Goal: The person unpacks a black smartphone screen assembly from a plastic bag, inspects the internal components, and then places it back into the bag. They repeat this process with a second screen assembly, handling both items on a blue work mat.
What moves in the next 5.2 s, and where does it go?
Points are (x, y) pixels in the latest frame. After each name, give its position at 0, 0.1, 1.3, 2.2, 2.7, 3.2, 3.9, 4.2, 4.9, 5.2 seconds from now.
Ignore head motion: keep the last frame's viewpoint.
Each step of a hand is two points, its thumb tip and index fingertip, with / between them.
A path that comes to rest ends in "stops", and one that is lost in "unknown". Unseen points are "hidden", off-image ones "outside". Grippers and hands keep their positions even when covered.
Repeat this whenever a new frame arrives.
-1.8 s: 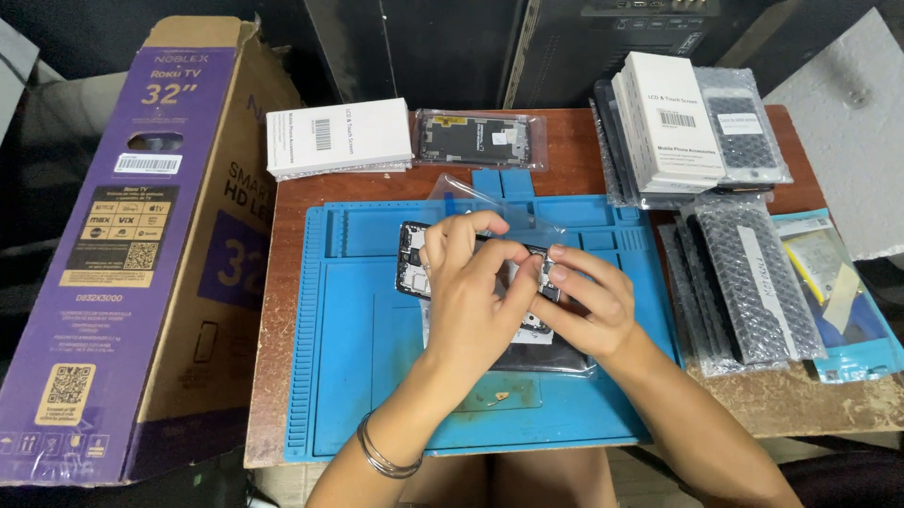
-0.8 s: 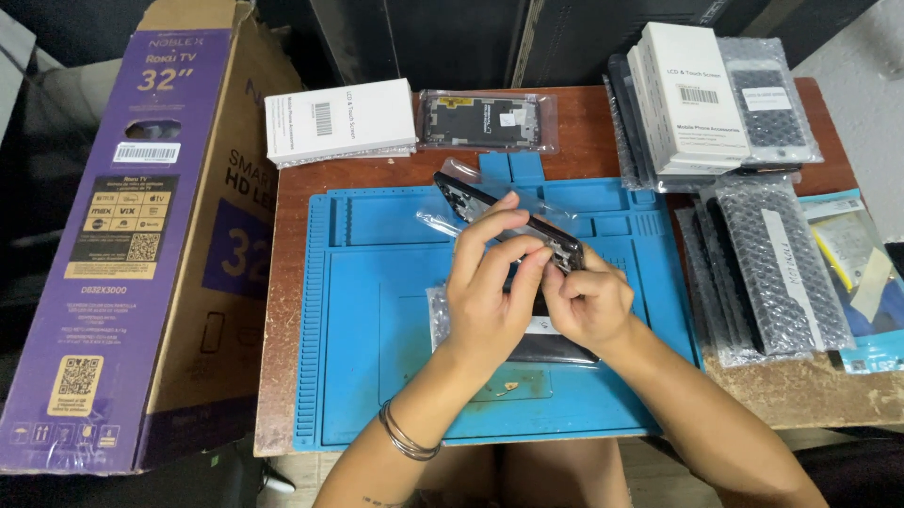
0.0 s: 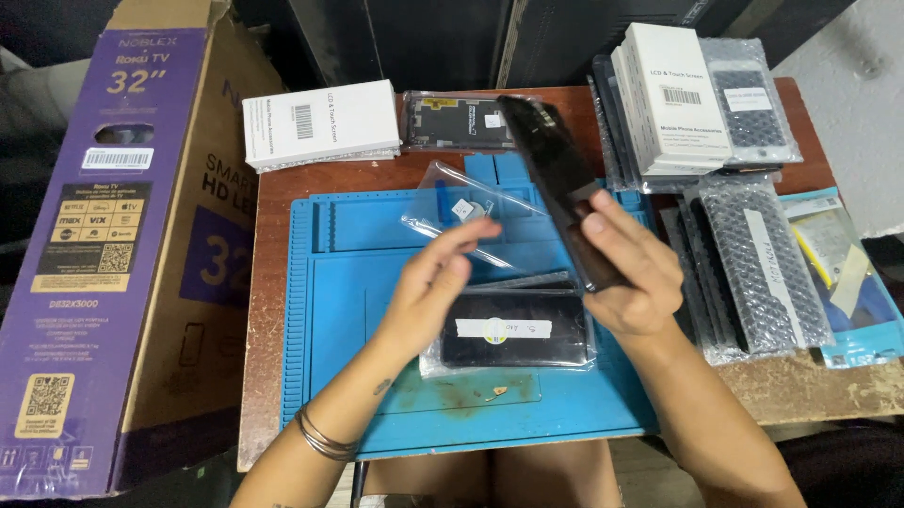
black phone screen assembly with white inner frame: (559, 193) (510, 227) (483, 236) (341, 164) (333, 164) (412, 203) (482, 237) (504, 246) (473, 217) (463, 217)
clear plastic bag with blue tape and white print: (477, 219) (477, 219) hidden (471, 224) (514, 194) (508, 209) (479, 239) (498, 248) (475, 218) (462, 215)
left hand: (465, 258)/(492, 224) (399, 236)/(464, 191) (384, 211)/(434, 203) (305, 209)/(293, 212) (280, 222)/(271, 223) (357, 225)/(349, 218) (474, 264)/(442, 257) (484, 255)/(469, 267) (443, 236)/(440, 244) (421, 235)/(420, 232)
right hand: (596, 269)/(601, 277) (547, 297)/(561, 312) (551, 270)/(522, 280) (523, 273)/(522, 196) (547, 228)/(567, 162) (543, 233)/(551, 174) (514, 266)/(518, 200) (508, 278)/(515, 202) (506, 279)/(526, 193) (526, 162)/(533, 138)

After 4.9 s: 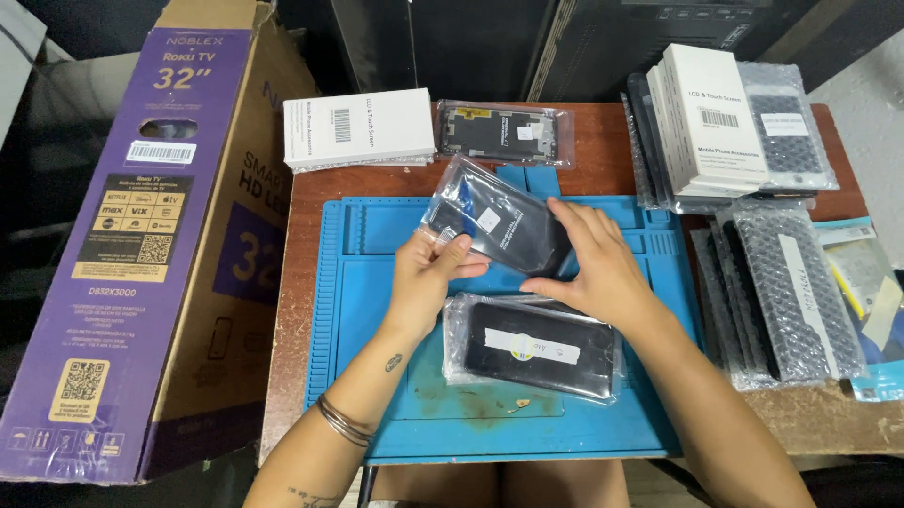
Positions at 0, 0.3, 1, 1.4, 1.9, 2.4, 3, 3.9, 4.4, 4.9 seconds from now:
black phone screen assembly with white inner frame: (497, 222) (484, 221) (479, 213) (476, 217) (477, 217) (478, 217) (472, 213) (331, 263) (330, 256) (336, 254)
clear plastic bag with blue tape and white print: (504, 222) (489, 221) (482, 213) (479, 216) (480, 217) (481, 217) (475, 212) (332, 265) (330, 259) (336, 257)
bagged screen assembly with yellow tab: (503, 134) (503, 134) (496, 120) (493, 114) (508, 101) (504, 104) (484, 133) (482, 134) (483, 133) (493, 138)
left hand: (466, 239)/(462, 247) (443, 238)/(441, 234) (442, 230)/(437, 210) (441, 230)/(439, 213) (443, 231)/(443, 217) (443, 234)/(443, 226) (436, 225)/(434, 209) (315, 222)/(287, 205) (377, 233)/(300, 211) (458, 268)/(427, 232)
right hand: (526, 284)/(552, 201) (551, 170)/(559, 148) (529, 138)/(529, 96) (530, 141)/(531, 92) (536, 131)/(551, 95) (536, 124)/(546, 93) (522, 137)/(505, 135) (523, 138)/(508, 136) (522, 136)/(509, 134) (535, 410)/(525, 287)

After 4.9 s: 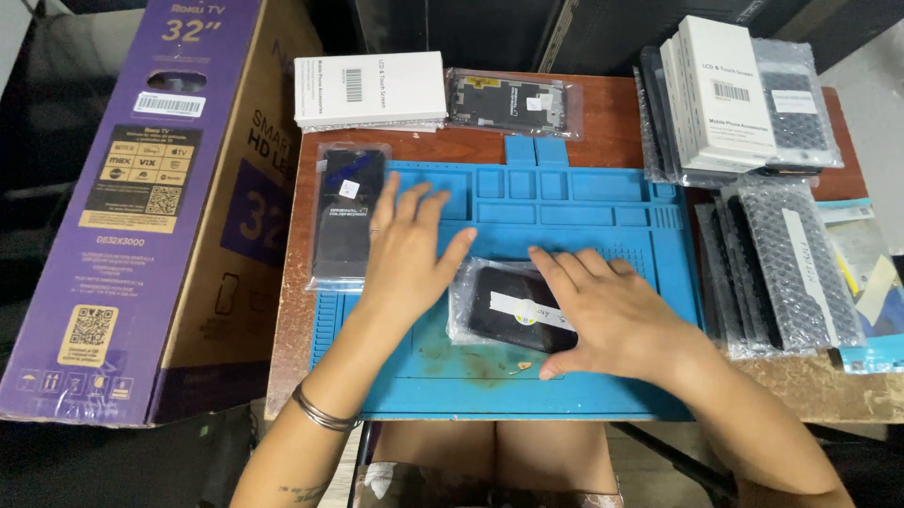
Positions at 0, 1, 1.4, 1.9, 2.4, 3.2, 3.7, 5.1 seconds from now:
black phone screen assembly with grey inner frame: (537, 313) (553, 217) (534, 227) (562, 213) (653, 173) (628, 197) (535, 226) (526, 199)
clear plastic bag with white label and round sticker: (535, 313) (559, 214) (545, 227) (568, 213) (510, 185) (534, 295) stops
left hand: (473, 234)/(443, 198) (492, 246)/(498, 210) (477, 227)/(492, 194) (488, 223)/(483, 197) (428, 187)/(430, 183) (485, 244)/(484, 212) (479, 217)/(465, 161) (506, 250)/(499, 234)
right hand: (542, 377)/(537, 257) (665, 186)/(656, 183) (623, 220)/(621, 205) (633, 195)/(632, 195) (730, 164)/(728, 174) (712, 167)/(690, 171) (593, 238)/(597, 247) (538, 271)/(556, 225)

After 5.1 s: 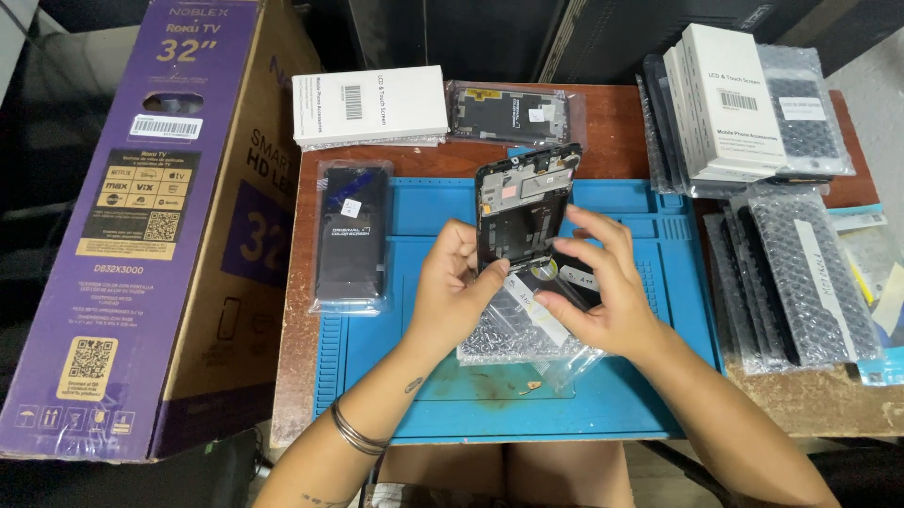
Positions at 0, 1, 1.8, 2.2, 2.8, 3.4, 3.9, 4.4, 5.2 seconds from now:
black phone screen assembly with grey inner frame: (523, 212) (512, 202) (527, 205) (535, 216) (526, 226) (548, 264) (565, 307) (570, 308) (571, 312)
left hand: (504, 265)/(497, 249) (513, 265)/(495, 236) (513, 269)/(507, 242) (522, 278)/(506, 245) (524, 275)/(487, 254) (537, 283)/(501, 281) (538, 293)/(518, 271) (522, 280)/(524, 273) (510, 265)/(523, 275)
right hand: (538, 288)/(554, 241) (564, 287)/(539, 285) (546, 278)/(544, 272) (535, 282)/(540, 284) (508, 299)/(514, 299) (565, 298)/(604, 270) (568, 309)/(580, 288) (578, 312)/(591, 294) (574, 290)/(578, 265)

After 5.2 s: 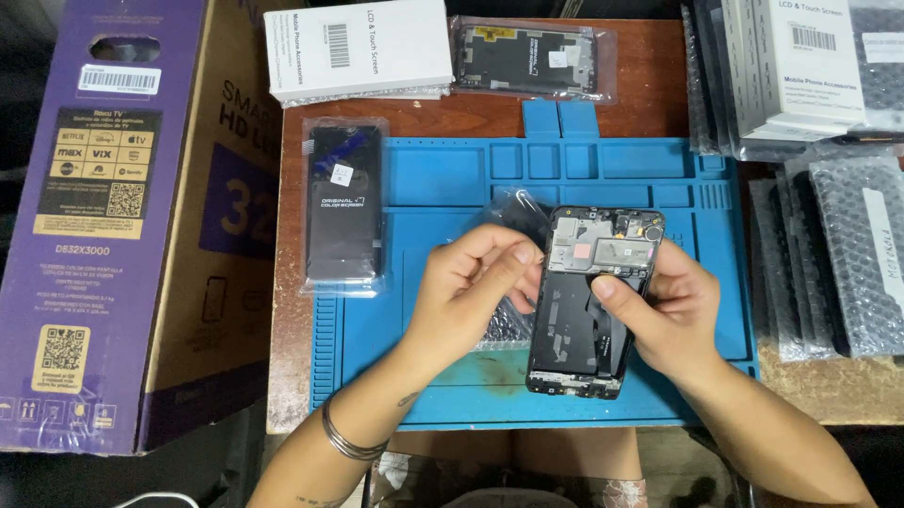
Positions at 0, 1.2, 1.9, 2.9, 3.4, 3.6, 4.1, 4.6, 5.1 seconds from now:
black phone screen assembly with grey inner frame: (593, 301) (583, 302) (575, 309) (569, 303) (555, 314) stops
left hand: (526, 251)/(540, 261) (530, 278)/(536, 268) (517, 271)/(517, 287) (531, 263)/(517, 277) (541, 266)/(516, 288) (533, 267)/(526, 279) (542, 282)/(542, 269) (537, 281)/(542, 268) (540, 288)/(545, 269)
right hand: (598, 276)/(605, 246) (595, 301)/(605, 278) (579, 310)/(588, 289) (570, 290)/(571, 250) (562, 309)/(568, 277) (555, 314)/(564, 284) (563, 310)/(575, 282) stops

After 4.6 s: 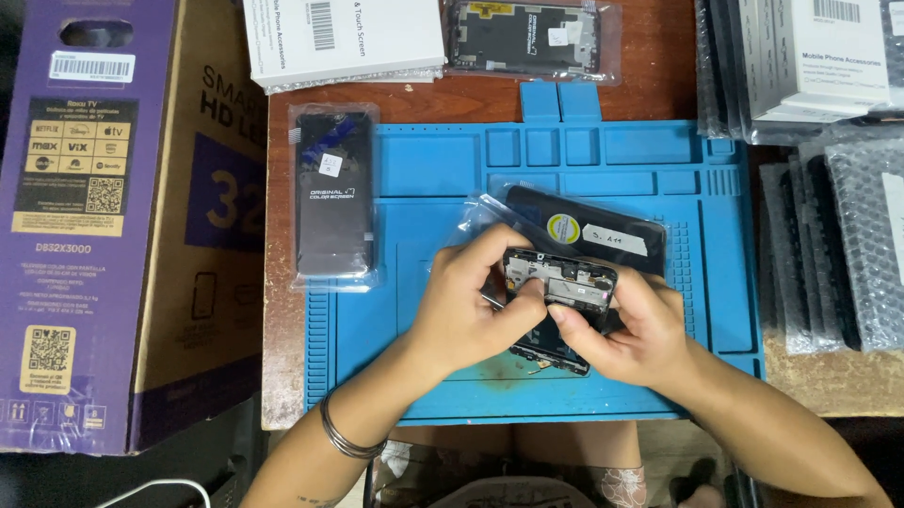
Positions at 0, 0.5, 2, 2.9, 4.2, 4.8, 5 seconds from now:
black phone screen assembly with grey inner frame: (555, 308) (557, 308) (557, 307) (566, 310) (569, 300) (742, 155) (767, 148)
clear plastic bag with white label and round sticker: (516, 278) (516, 278) (516, 278) (516, 278) (516, 278) (552, 293) (552, 277)
left hand: (536, 277)/(541, 264) (540, 285)/(545, 265) (539, 278)/(544, 262) (544, 277)/(534, 280) (546, 260)/(535, 265) (558, 357)/(591, 230) (569, 336)/(567, 230)
right hand: (563, 307)/(574, 278) (565, 305)/(576, 276) (566, 306)/(577, 275) (568, 296)/(569, 252) (570, 281)/(577, 229) (791, 141)/(817, 102) (820, 157)/(838, 103)

